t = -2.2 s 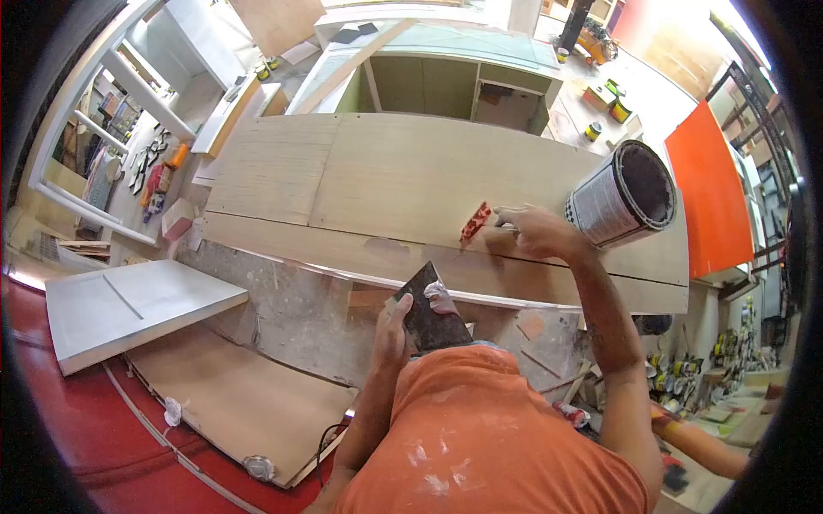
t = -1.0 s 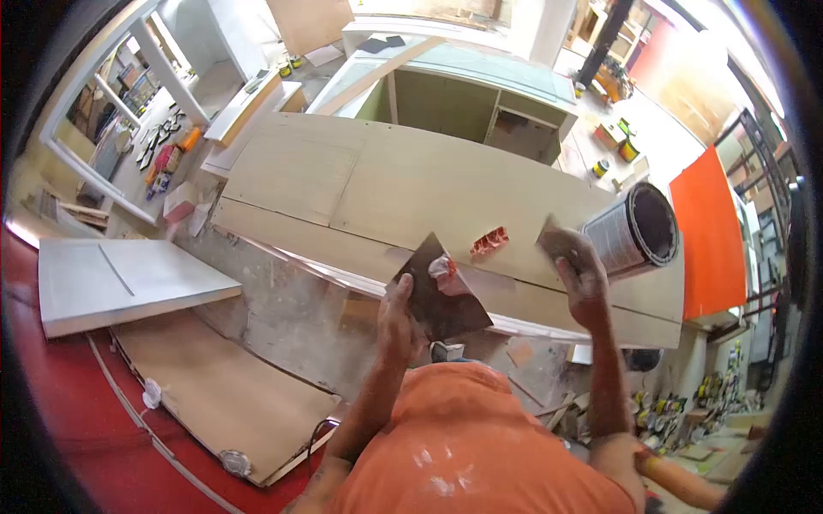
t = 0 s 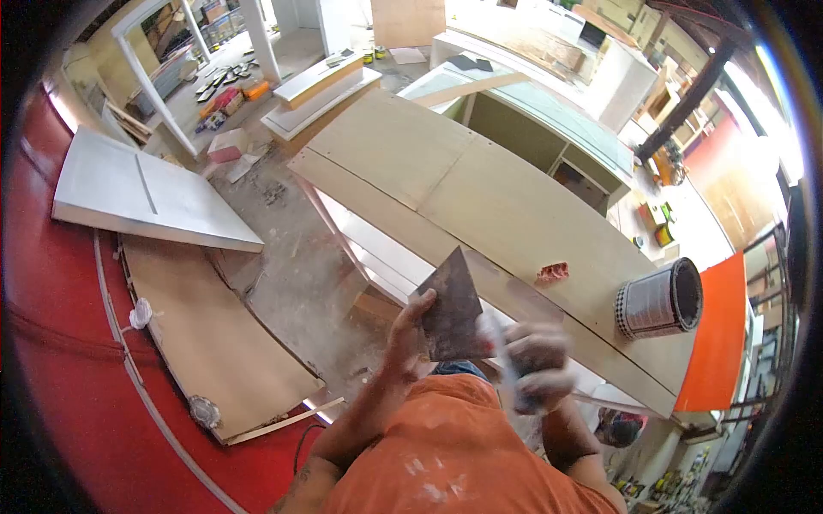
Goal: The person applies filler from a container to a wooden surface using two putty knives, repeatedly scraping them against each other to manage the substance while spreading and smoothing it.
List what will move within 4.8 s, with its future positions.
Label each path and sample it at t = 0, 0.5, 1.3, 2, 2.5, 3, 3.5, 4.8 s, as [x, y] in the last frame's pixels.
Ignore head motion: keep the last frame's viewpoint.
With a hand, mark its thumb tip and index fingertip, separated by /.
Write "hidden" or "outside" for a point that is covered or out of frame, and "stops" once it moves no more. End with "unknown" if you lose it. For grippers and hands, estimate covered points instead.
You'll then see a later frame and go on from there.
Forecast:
dark metal putty knife blade: [451, 310] [438, 313] [434, 271] [456, 290] [480, 278] [478, 260] [516, 291] [460, 271]
dark metal putty knife blade: [507, 362] [498, 294] [476, 260] [486, 275] [545, 276] [583, 257] [561, 223] [516, 314]
left hand: [431, 295]/[452, 290] [413, 295]/[425, 280] [423, 285]/[429, 276] [435, 277]/[453, 268] [459, 259]/[477, 253] [443, 252]/[449, 244] [498, 284]/[494, 276] [442, 257]/[466, 245]
right hand: [505, 386]/[520, 370] [513, 335]/[492, 321] [502, 293]/[482, 280] [490, 322]/[484, 300] [529, 298]/[548, 281] [598, 260]/[593, 247] [579, 228]/[576, 222] [532, 311]/[524, 302]

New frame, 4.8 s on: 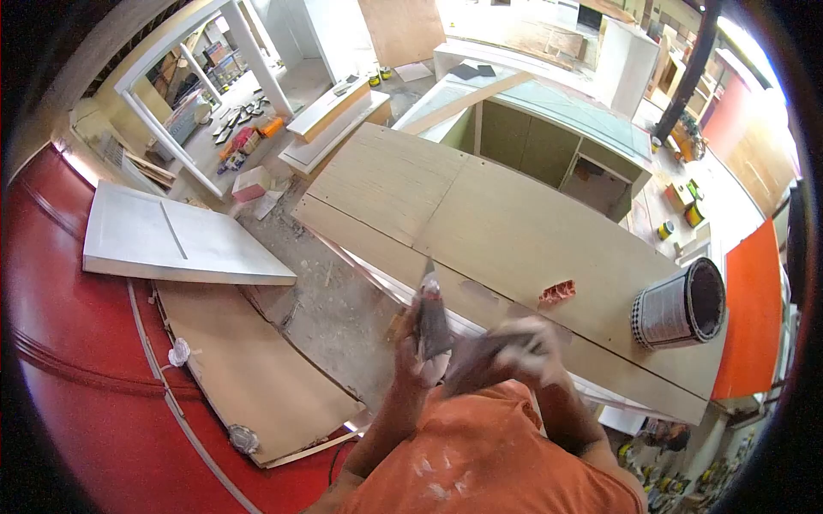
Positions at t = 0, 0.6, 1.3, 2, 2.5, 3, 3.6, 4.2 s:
dark metal putty knife blade: [432, 316] [482, 336] [450, 330] [442, 327] [442, 314] [440, 319] [422, 342] [432, 326]
dark metal putty knife blade: [478, 361] [511, 271] [505, 301] [480, 316] [474, 306] [475, 313] [476, 351] [546, 326]
left hand: [414, 303]/[436, 290] [466, 343]/[467, 334] [423, 317]/[434, 302] [423, 324]/[436, 319] [431, 324]/[439, 319] [426, 324]/[437, 324] [401, 333]/[418, 329] [401, 333]/[405, 317]
right hand: [496, 357]/[488, 348] [532, 273]/[530, 261] [525, 333]/[499, 316] [504, 354]/[486, 339] [502, 344]/[476, 333] [500, 349]/[480, 335] [492, 394]/[468, 377] [557, 338]/[556, 309]

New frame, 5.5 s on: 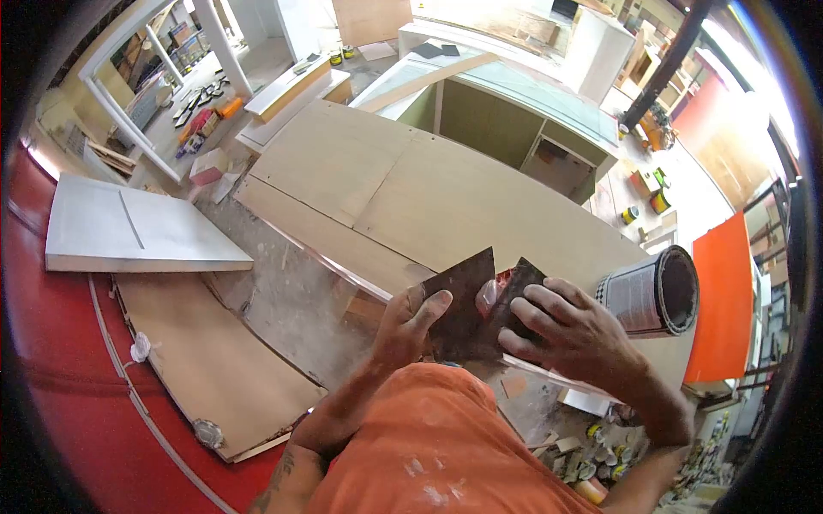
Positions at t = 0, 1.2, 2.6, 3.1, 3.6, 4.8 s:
dark metal putty knife blade: [459, 305] [463, 297] [461, 251] [443, 250] [439, 247] [418, 226]
dark metal putty knife blade: [511, 306] [517, 292] [534, 201] [482, 212] [500, 198] [464, 215]
left hand: [438, 290]/[453, 281] [444, 292]/[450, 291] [443, 250]/[453, 234] [421, 225]/[437, 219] [414, 222]/[429, 214] [404, 225]/[414, 229]
right hand: [537, 351]/[515, 338] [535, 334]/[519, 319] [555, 206]/[549, 202] [479, 250]/[482, 219] [516, 225]/[517, 189] [490, 258]/[466, 238]

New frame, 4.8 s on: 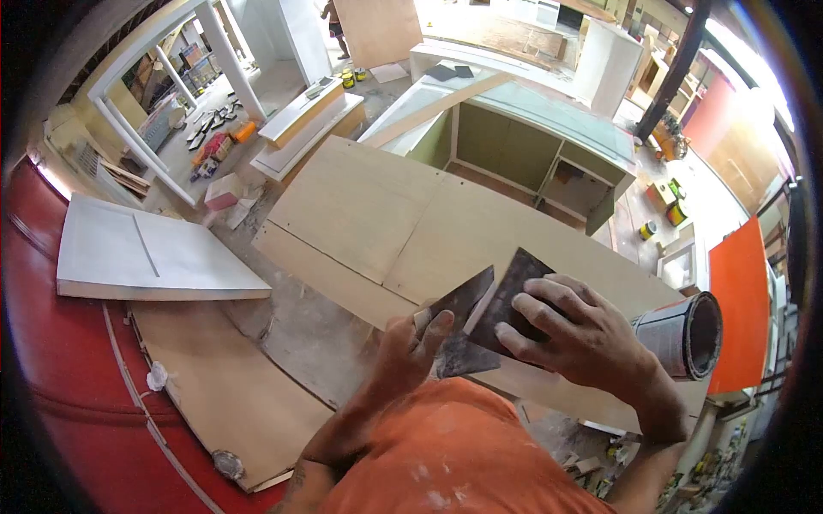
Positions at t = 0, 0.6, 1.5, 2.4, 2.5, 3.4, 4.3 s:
dark metal putty knife blade: [459, 308] [450, 318] [476, 284] [454, 318] [466, 337] [422, 293] [357, 352]
dark metal putty knife blade: [509, 303] [502, 313] [517, 310] [483, 352] [500, 324] [487, 324] [383, 285]
left hand: [445, 311]/[453, 309] [436, 314]/[437, 311] [456, 294]/[459, 291] [435, 307]/[457, 298] [438, 315]/[457, 301] [381, 298]/[398, 296] [343, 356]/[346, 345]
right hand: [534, 346]/[513, 331] [524, 352]/[499, 335] [534, 314]/[534, 304] [481, 386]/[485, 368] [483, 333]/[489, 323] [498, 325]/[504, 312] [404, 292]/[376, 281]

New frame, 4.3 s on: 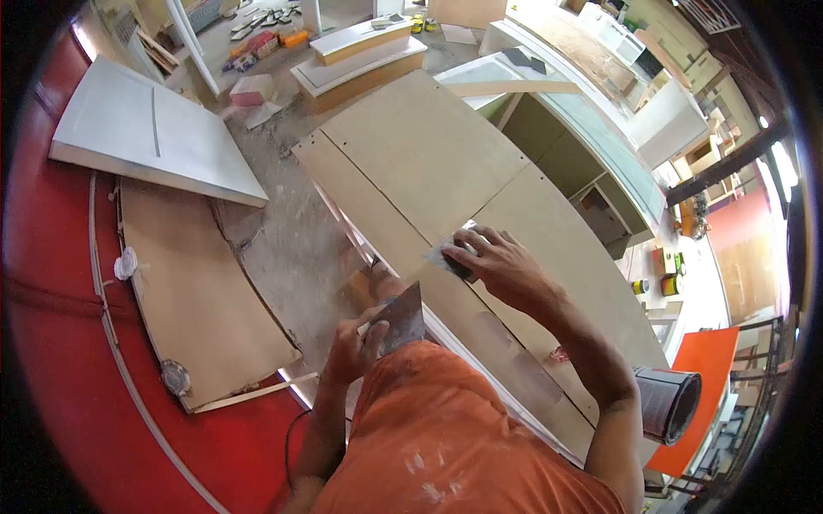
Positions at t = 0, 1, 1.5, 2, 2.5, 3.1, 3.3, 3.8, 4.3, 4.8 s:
dark metal putty knife blade: [399, 320] [386, 316] [384, 315] [384, 310] [431, 301] [466, 297] [474, 323] [360, 285] [364, 276] [377, 286]
dark metal putty knife blade: [453, 254] [468, 230] [488, 223] [503, 210] [526, 206] [503, 265] [533, 219] [490, 195] [444, 238] [470, 235]
left hand: [383, 321]/[387, 308] [372, 314]/[371, 309] [364, 306]/[360, 328] [360, 299]/[367, 298] [410, 292]/[421, 281] [448, 274]/[460, 259] [447, 303]/[459, 271] [335, 272]/[346, 255] [339, 264]/[347, 248] [352, 266]/[364, 252]
right hand: [471, 270]/[448, 249] [491, 250]/[469, 231] [513, 241]/[487, 220] [530, 230]/[508, 214] [544, 219]/[524, 205] [515, 293]/[505, 264] [553, 238]/[528, 215] [506, 200]/[508, 199] [458, 251]/[458, 244] [495, 254]/[471, 238]

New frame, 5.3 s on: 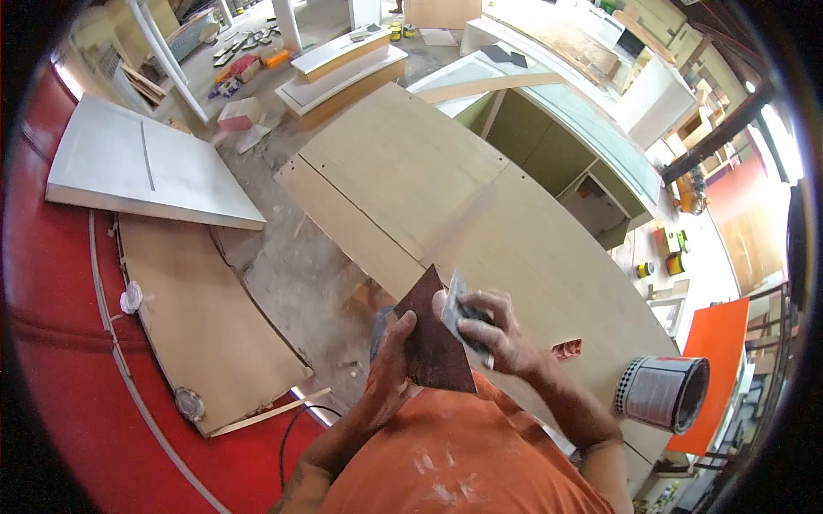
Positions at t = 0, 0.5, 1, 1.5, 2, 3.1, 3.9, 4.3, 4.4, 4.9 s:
dark metal putty knife blade: [433, 337] [397, 326] [351, 307] [413, 328] [452, 299] [390, 316] [372, 318] [375, 319] [378, 314] [454, 286]
dark metal putty knife blade: [460, 315] [496, 180] [422, 281] [489, 316] [571, 285] [499, 185] [506, 178] [504, 172] [510, 176] [526, 252]
left hand: [411, 314]/[437, 301] [368, 309]/[375, 288] [323, 299]/[327, 281] [383, 311]/[406, 290] [411, 294]/[419, 281] [355, 313]/[349, 343] [332, 311]/[344, 313] [337, 306]/[347, 302] [340, 303]/[352, 296] [420, 269]/[444, 254]
right hand: [462, 348]/[454, 324] [507, 191]/[504, 184] [432, 296]/[436, 286] [478, 326]/[470, 300] [592, 293]/[588, 280] [520, 197]/[498, 182] [538, 187]/[516, 178] [525, 180]/[506, 168] [525, 190]/[506, 173] [538, 267]/[516, 237]

